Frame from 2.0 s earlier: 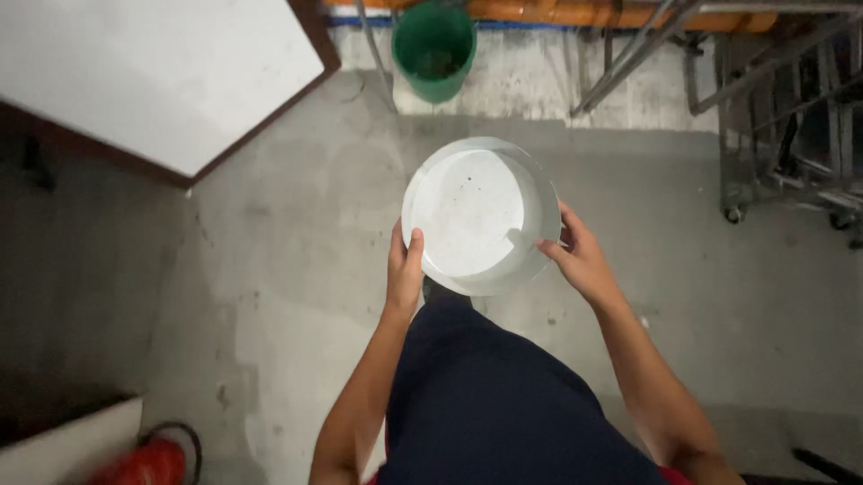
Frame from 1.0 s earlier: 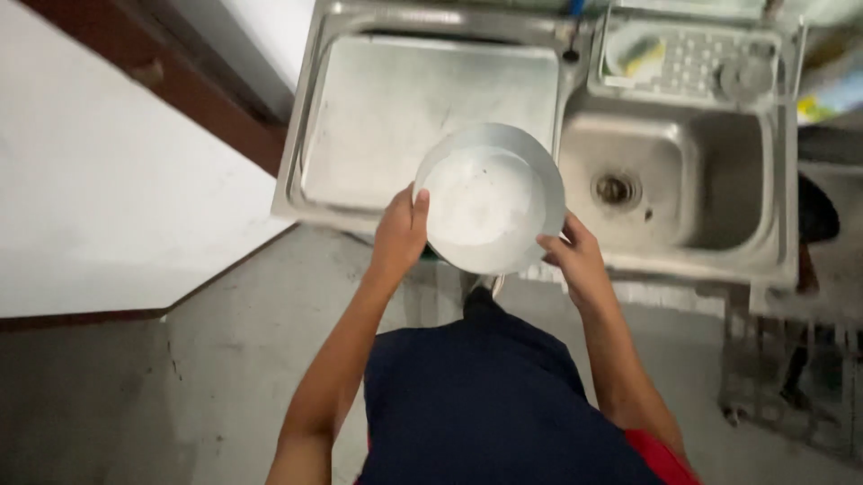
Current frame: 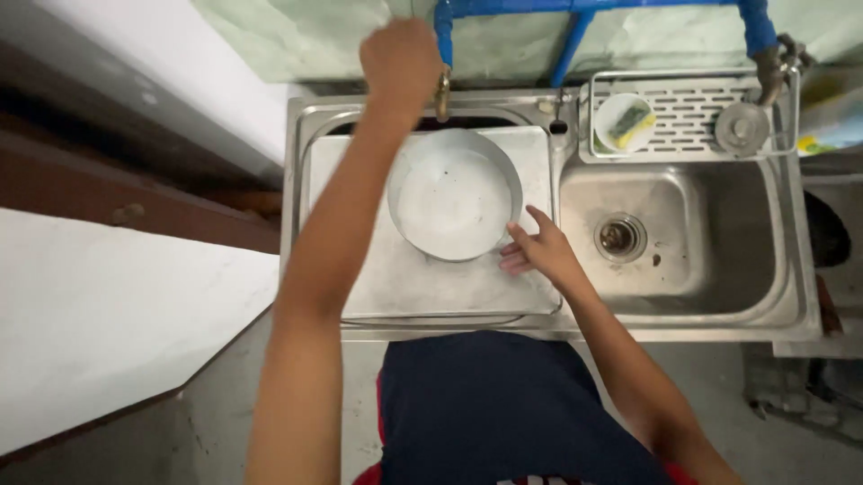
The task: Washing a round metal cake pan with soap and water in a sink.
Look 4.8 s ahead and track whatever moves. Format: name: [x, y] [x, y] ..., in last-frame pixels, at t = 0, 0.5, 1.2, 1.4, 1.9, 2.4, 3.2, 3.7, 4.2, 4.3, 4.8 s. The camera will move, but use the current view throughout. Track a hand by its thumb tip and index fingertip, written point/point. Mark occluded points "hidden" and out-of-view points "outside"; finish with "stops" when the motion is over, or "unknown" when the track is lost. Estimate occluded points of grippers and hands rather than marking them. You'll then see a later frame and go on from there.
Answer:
round metal cake pan: [454, 194] [468, 177] [471, 171] [471, 171] [471, 171] [471, 171] [508, 149] [494, 168] [486, 160] [491, 139] [483, 143]
brass faucet handle: [434, 65] [452, 69] [456, 59] [460, 53] stops
left hand: [427, 40]/[418, 47] [458, 48]/[449, 52] [481, 46]/[451, 70] [436, 88]/[456, 112] [470, 100]/[483, 119] [460, 119]/[462, 123] [371, 177]/[384, 175] [354, 184]/[367, 183] [367, 192]/[378, 190] [369, 195]/[382, 194] [364, 195]/[382, 198]
right hand: [510, 225]/[529, 207] [532, 187]/[543, 169] [453, 99]/[437, 106] [464, 92]/[457, 113] [480, 102]/[474, 110] [495, 150]/[498, 126] [572, 169]/[582, 134] [557, 174]/[559, 138] [547, 161]/[547, 128] [558, 144]/[561, 108] [547, 138]/[542, 109]

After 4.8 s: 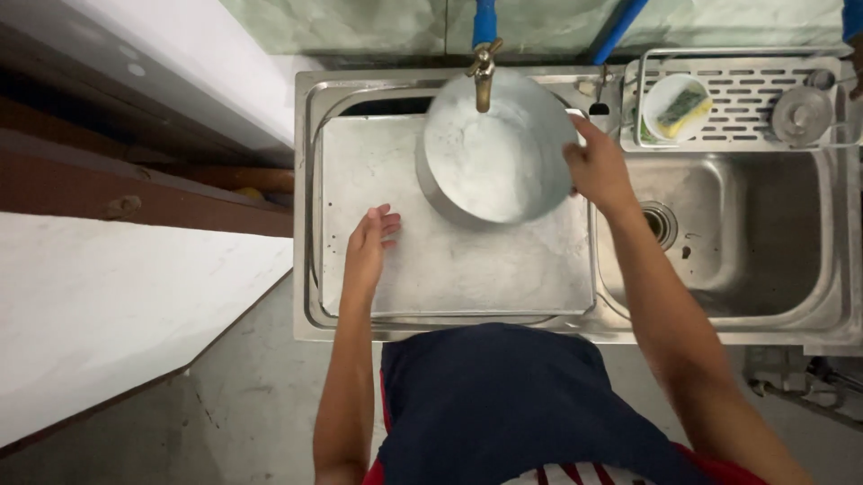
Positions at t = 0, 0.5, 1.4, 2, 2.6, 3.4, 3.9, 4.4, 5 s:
round metal cake pan: [496, 150] [483, 148] [550, 181] [551, 184] [486, 172] [499, 142] [528, 167] [456, 188] [414, 157]
left hand: [372, 209]/[390, 208] [371, 209]/[389, 210] [509, 222]/[497, 216] [485, 212]/[488, 225] [420, 210]/[446, 204] [430, 163]/[460, 156] [446, 131]/[464, 127] [408, 167]/[406, 135] [346, 156]/[349, 143]
right hand: [567, 148]/[561, 116] [552, 155]/[555, 114] [630, 154]/[642, 131] [607, 192]/[610, 158] [520, 190]/[551, 142] [568, 126]/[614, 88] [595, 155]/[571, 147] [490, 105]/[474, 112] [500, 115]/[482, 110]

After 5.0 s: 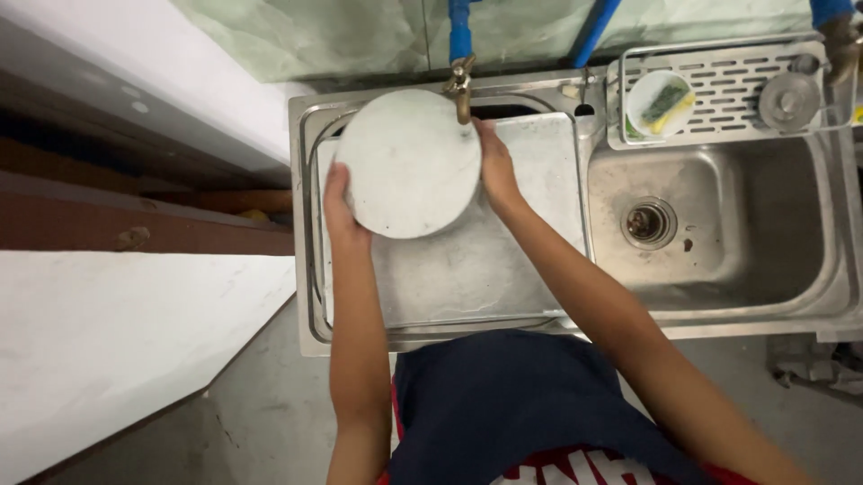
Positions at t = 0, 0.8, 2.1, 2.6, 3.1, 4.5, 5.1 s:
round metal cake pan: [409, 164] [543, 155] [574, 200] [626, 217] [625, 212] [610, 224] [642, 234]
brass faucet handle: [460, 74] [460, 74] [473, 45] [473, 39] [474, 34] [436, 66] [436, 66]
left hand: [340, 165]/[344, 154] [459, 141]/[469, 130] [470, 55]/[491, 57] unknown
right hand: [489, 119]/[472, 115] [609, 159]/[582, 140] [572, 284]/[581, 280] [602, 297]/[616, 288] [601, 295]/[613, 285] [612, 307]/[618, 297] [642, 315]/[654, 302]

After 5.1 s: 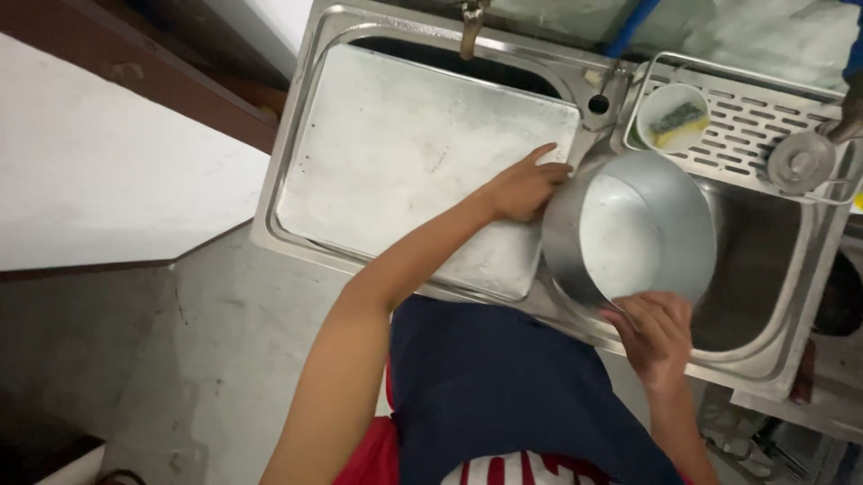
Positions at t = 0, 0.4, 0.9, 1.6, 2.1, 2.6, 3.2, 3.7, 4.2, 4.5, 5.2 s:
round metal cake pan: [628, 233] [617, 213] [564, 235] [567, 236] [560, 234] [557, 236] [540, 219] [536, 217] [529, 210] [527, 209] [534, 206]
yellow and green sponge: [678, 124] [678, 124] [678, 124] [708, 107] [731, 94] [722, 90] [547, 202] [500, 190] [540, 175] [536, 175] [550, 172]
left hand: [546, 207]/[559, 193] [507, 161]/[514, 152] [503, 205]/[505, 179] [503, 205]/[509, 182] [498, 206]/[504, 183] [494, 206]/[499, 182] [474, 198]/[478, 174] [465, 204]/[469, 174] [461, 199]/[463, 172] [462, 203]/[465, 170] [467, 196]/[472, 165]
right hand: [602, 311]/[618, 302] [596, 298]/[608, 286] [677, 215]/[669, 183] [689, 147]/[683, 123] [723, 107]/[718, 89] [715, 98]/[720, 77] [547, 211]/[551, 192] [501, 208]/[493, 202] [541, 190]/[544, 178] [544, 182]/[543, 170] [529, 192]/[540, 174]

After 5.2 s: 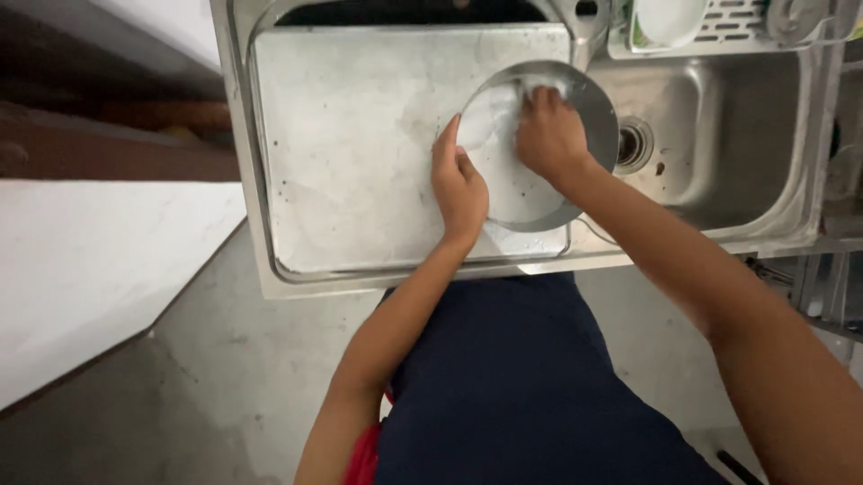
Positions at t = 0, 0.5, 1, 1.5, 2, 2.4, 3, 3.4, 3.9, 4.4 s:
yellow and green sponge: [538, 96] [559, 110] [507, 220] [505, 105] [536, 91] [565, 106] [537, 102] [494, 99] [498, 107] [560, 123]
left hand: [459, 152]/[457, 114] [457, 143]/[460, 114] [458, 139]/[458, 111] stops
right hand: [518, 124]/[525, 100] [575, 135]/[568, 125] [520, 224]/[507, 217] [488, 126]/[493, 105] [508, 149]/[508, 124] [558, 140]/[552, 117] [534, 137]/[528, 112] [489, 138]/[483, 122] [499, 130]/[492, 111] [563, 143]/[570, 126]

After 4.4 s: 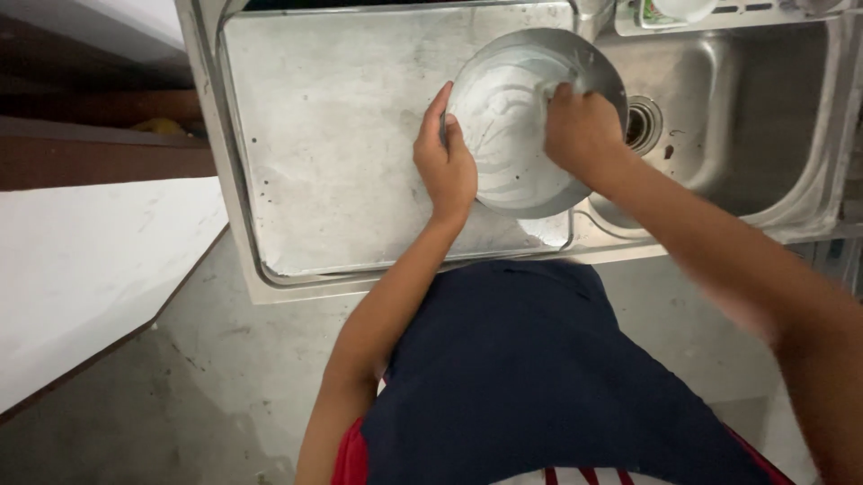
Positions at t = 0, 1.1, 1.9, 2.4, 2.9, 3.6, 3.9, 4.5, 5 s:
round metal cake pan: [535, 123] [530, 128] [539, 118] [535, 121] [536, 118] [538, 121] [538, 128] [542, 136] [584, 119]
yellow and green sponge: [558, 94] [486, 182] [490, 80] [535, 65] [482, 82] [536, 65] [539, 72] [548, 88] [589, 103]
left hand: [449, 116]/[448, 83] [446, 116]/[444, 86] [453, 112]/[452, 80] [452, 112]/[450, 82] [451, 111]/[451, 80] [455, 111]/[454, 80] [453, 113]/[452, 81] [460, 118]/[456, 84] [565, 93]/[579, 31]
right hand: [561, 117]/[569, 97] [499, 200]/[494, 198] [506, 104]/[500, 88] [535, 99]/[543, 78] [505, 109]/[499, 94] [547, 93]/[532, 67] [483, 175]/[476, 170] [570, 109]/[564, 75] [590, 131]/[595, 114]

